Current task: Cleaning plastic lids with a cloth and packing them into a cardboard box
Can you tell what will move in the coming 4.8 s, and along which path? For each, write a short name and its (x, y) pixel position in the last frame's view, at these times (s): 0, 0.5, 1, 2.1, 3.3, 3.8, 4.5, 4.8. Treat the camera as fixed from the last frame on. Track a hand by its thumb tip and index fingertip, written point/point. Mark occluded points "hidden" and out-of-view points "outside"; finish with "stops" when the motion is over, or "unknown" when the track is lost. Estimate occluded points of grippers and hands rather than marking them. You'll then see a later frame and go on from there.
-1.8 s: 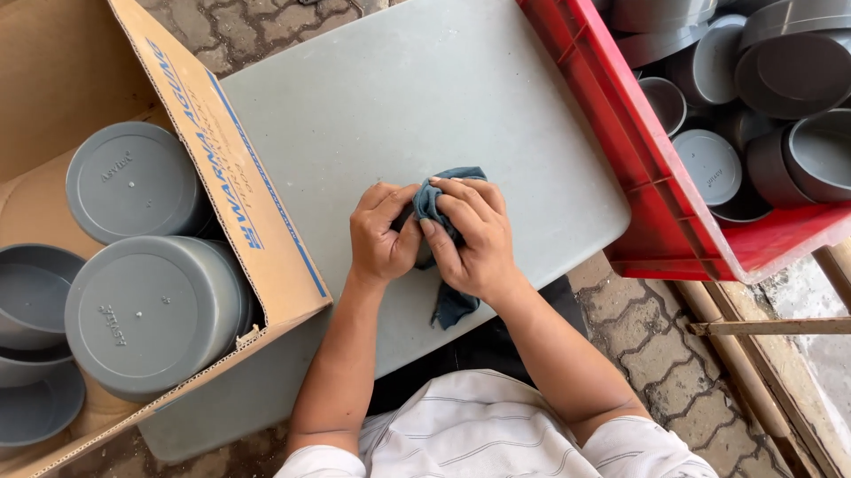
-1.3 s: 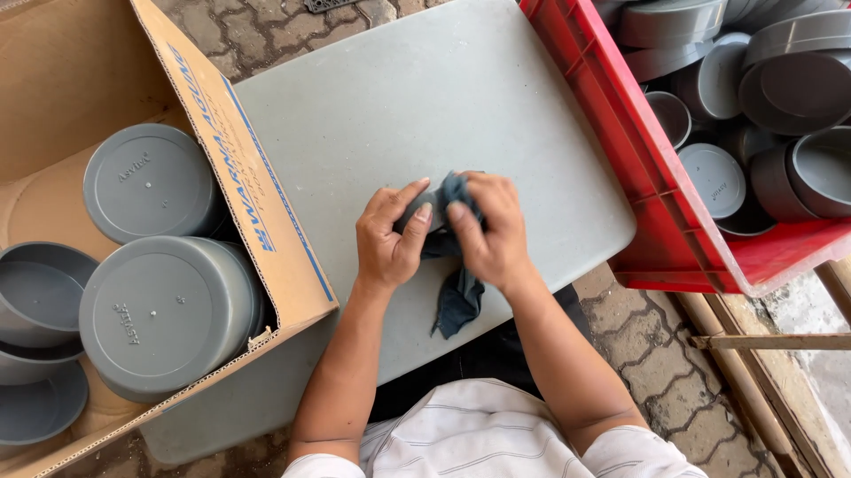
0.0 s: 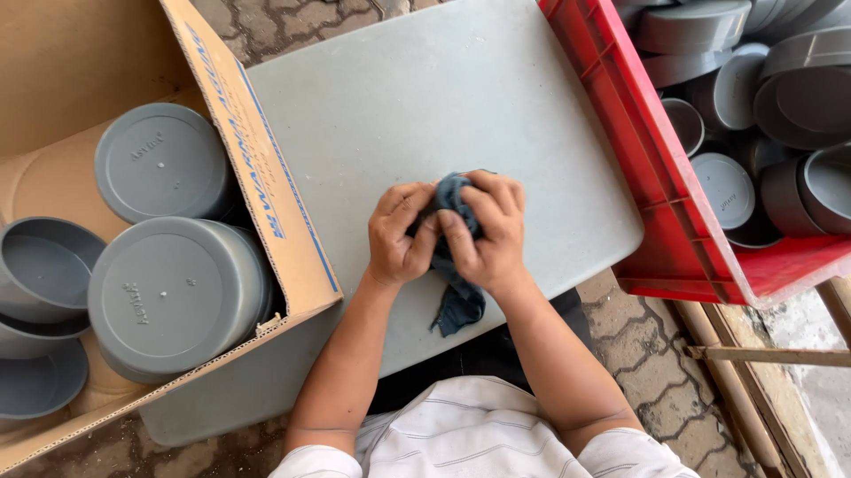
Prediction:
blue cloth: (457, 250) (455, 251) (460, 252) (469, 248) (465, 245) (470, 258) (487, 289) (493, 296)
gray plastic lid: (428, 220) (426, 222) (438, 209) (447, 201) (438, 206) (437, 205) (449, 243) (451, 237)
left hand: (434, 213)/(440, 185) (434, 218)/(436, 186) (439, 205)/(433, 173) (434, 209)/(426, 173) (443, 216)/(440, 173) (438, 210)/(436, 175) (433, 199)/(432, 187) (431, 192)/(436, 189)
right hand: (442, 212)/(456, 199) (436, 215)/(452, 206) (464, 195)/(472, 188) (489, 189)/(488, 180) (450, 211)/(462, 190) (446, 206)/(461, 186) (462, 206)/(454, 191) (472, 215)/(483, 206)

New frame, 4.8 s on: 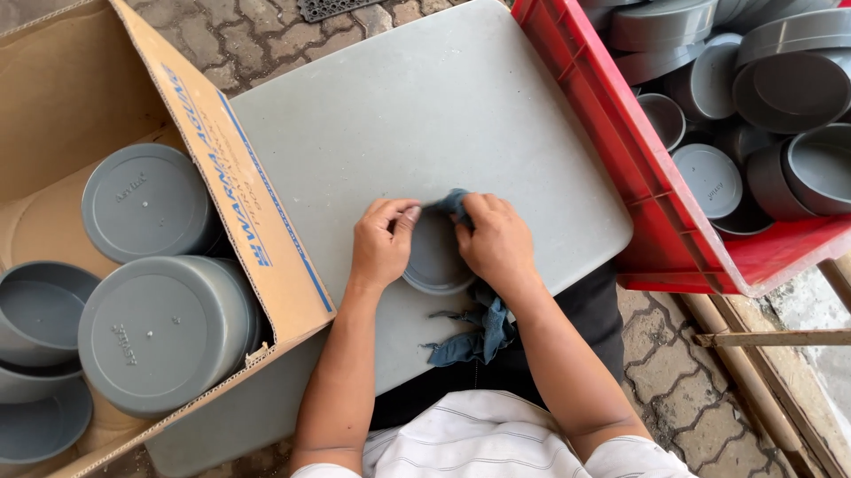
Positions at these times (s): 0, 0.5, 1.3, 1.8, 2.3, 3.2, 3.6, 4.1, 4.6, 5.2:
left hand: (413, 207)/(418, 204) (415, 221)/(420, 217) (415, 214)/(421, 213) (423, 218)/(419, 224) (421, 223)/(428, 217) (418, 216)/(423, 215) (418, 219)/(418, 217) (407, 209)/(418, 202) (412, 210)/(420, 209) (420, 215)/(424, 210)
right hand: (457, 226)/(467, 216) (426, 237)/(443, 218) (441, 232)/(435, 228) (441, 240)/(444, 235) (459, 238)/(469, 228) (438, 233)/(445, 221) (445, 230)/(446, 214) (459, 235)/(474, 232) (461, 228)/(474, 219) (432, 245)/(434, 202)

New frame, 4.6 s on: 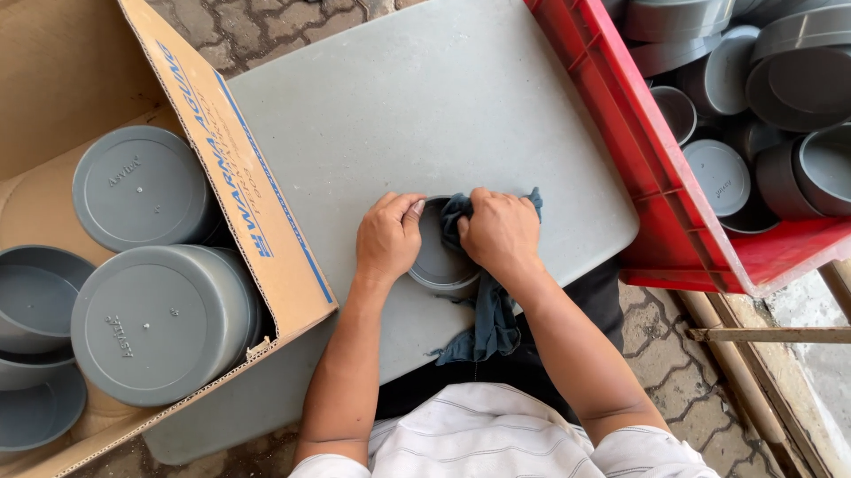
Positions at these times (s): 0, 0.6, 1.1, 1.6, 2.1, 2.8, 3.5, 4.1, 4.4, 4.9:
blue cloth: (489, 295) (489, 298) (494, 297) (490, 298) (493, 300) (494, 296) (499, 292) (493, 284) (471, 246) (479, 265)
left hand: (417, 202)/(425, 200) (425, 207)/(429, 201) (429, 214)/(435, 206) (430, 213)/(436, 206) (422, 210)/(430, 196) (418, 209)/(430, 197) (427, 216)/(422, 214) (415, 203)/(426, 188) (423, 201)/(427, 184) (416, 201)/(427, 193)
right hand: (466, 221)/(479, 212) (435, 238)/(439, 193) (450, 231)/(456, 217) (457, 236)/(469, 223) (467, 233)/(484, 228) (468, 230)/(493, 229) (459, 234)/(472, 218) (476, 214)/(488, 194) (436, 256)/(452, 217) (406, 302)/(425, 244)

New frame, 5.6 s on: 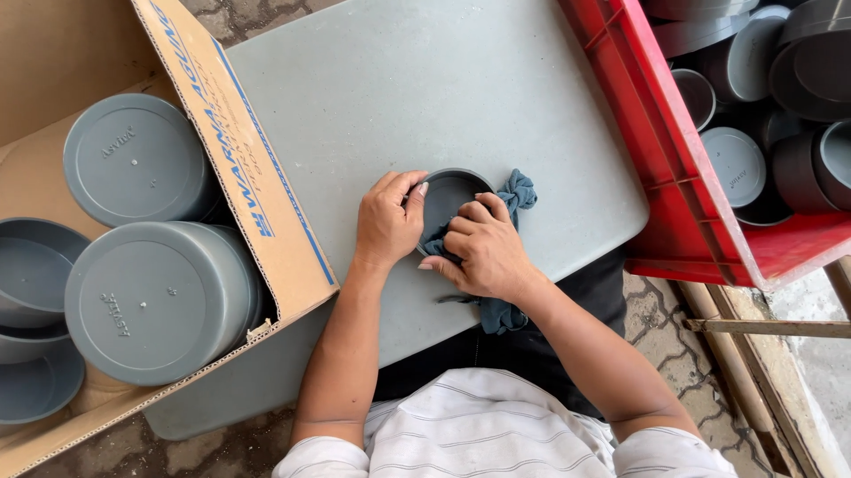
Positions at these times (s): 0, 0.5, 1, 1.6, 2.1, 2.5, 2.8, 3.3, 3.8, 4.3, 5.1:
blue cloth: (492, 252) (495, 256) (478, 276) stops
gray plastic lid: (455, 216) (416, 166) (430, 201) (400, 264) hidden outside outside outside outside stops
gray plastic lid: (33, 270) (33, 270) (33, 270) (33, 270) (33, 270) (33, 270) (33, 270) (33, 270) (33, 270) (54, 271) (77, 256)
gray plastic lid: (31, 344) (31, 344) (31, 344) (31, 344) (31, 344) (31, 344) (31, 344) (31, 344) (31, 344) outside outside
left hand: (419, 185)/(427, 176) (360, 169)/(360, 152) (406, 218)/(381, 161) (471, 319)/(385, 233) (214, 384)/outside outside outside (114, 398)/outside outside outside outside
right hand: (422, 265)/(456, 256) (464, 213)/(499, 158) (470, 231)/(484, 158) (479, 309)/(465, 206) (195, 407)/(53, 259) outside outside (61, 321)/outside (16, 323)/(5, 299) outside outside

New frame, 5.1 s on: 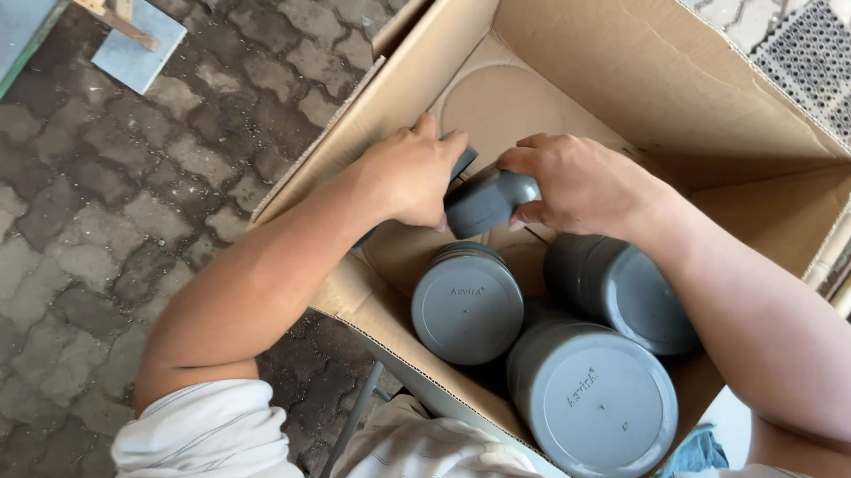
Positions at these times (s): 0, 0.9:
gray plastic lid: (489, 202) (483, 249)
gray plastic lid: (449, 169) (438, 144)
left hand: (441, 227)/(454, 147) (446, 289)/(504, 167)
right hand: (512, 223)/(504, 178) (552, 279)/(512, 235)

